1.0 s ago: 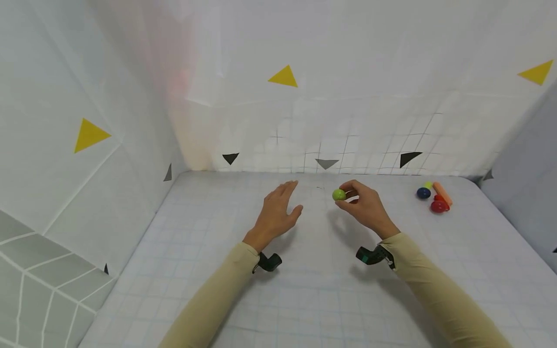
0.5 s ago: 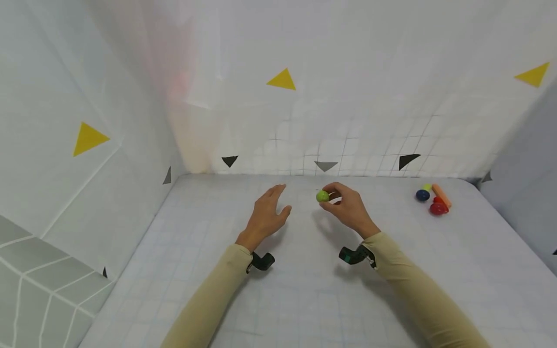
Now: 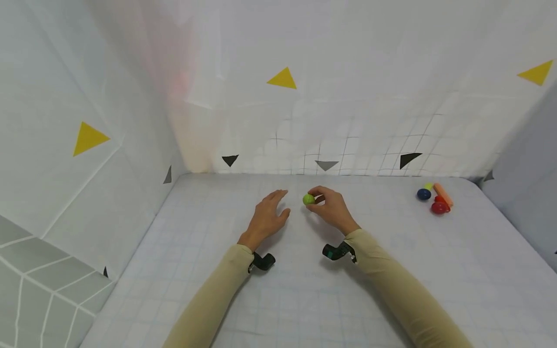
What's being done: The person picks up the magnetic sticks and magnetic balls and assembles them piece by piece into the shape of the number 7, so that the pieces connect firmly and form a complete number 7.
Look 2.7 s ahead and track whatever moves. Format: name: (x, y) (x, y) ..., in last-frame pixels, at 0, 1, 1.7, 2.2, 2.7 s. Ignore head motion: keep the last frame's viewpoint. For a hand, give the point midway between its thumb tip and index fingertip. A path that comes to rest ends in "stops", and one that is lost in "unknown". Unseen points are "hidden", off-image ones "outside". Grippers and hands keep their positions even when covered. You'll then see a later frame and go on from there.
green magnetic ball: (308, 199) (295, 203) stops
right hand: (313, 200) (307, 204) (333, 202) (346, 197) (362, 193)

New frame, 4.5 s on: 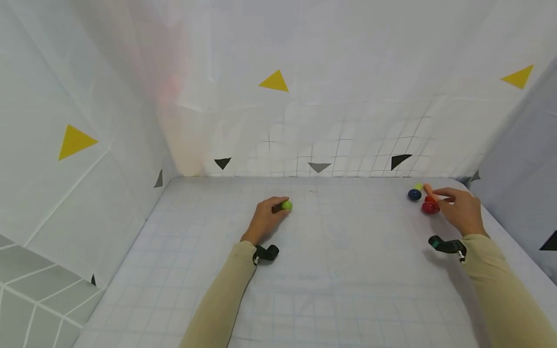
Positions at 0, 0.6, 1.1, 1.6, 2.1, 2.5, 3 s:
red magnetic stick: (432, 201) (434, 202) (434, 203) (436, 200) (431, 194) (422, 188) (412, 185)
red magnetic ball: (429, 208) (423, 208) (415, 211) stops
right hand: (441, 197) (440, 206) (440, 205) (442, 201) (440, 195) (429, 189) (419, 187)

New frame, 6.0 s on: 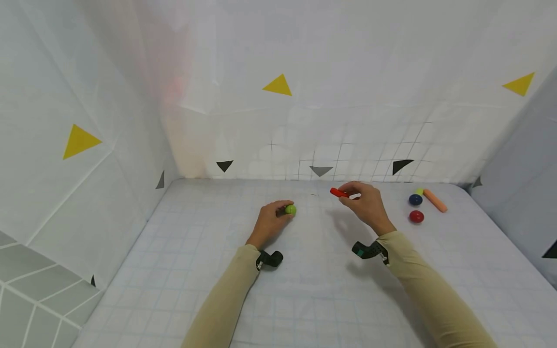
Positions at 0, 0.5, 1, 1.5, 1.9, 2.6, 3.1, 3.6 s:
red magnetic stick: (339, 193) (328, 197) (318, 201) (309, 206) (307, 209) stops
right hand: (346, 194) (335, 199) (324, 203) (315, 207) (313, 210) (312, 212) (315, 211) (317, 210)

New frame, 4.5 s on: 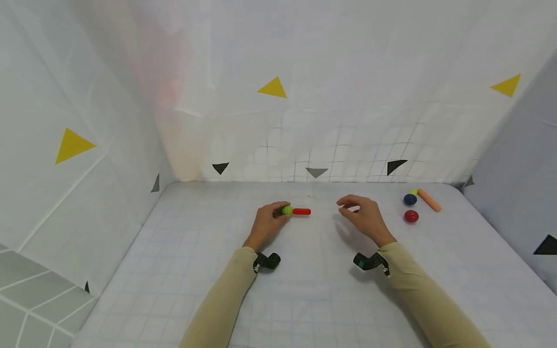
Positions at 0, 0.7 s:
right hand: (345, 207) (372, 192)

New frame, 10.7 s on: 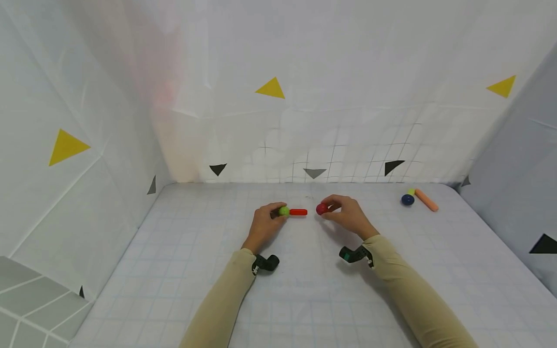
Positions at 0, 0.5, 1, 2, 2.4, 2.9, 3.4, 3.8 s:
right hand: (327, 210) (323, 212) (320, 213) (321, 213) (325, 211) (332, 208) (343, 205) (354, 202)

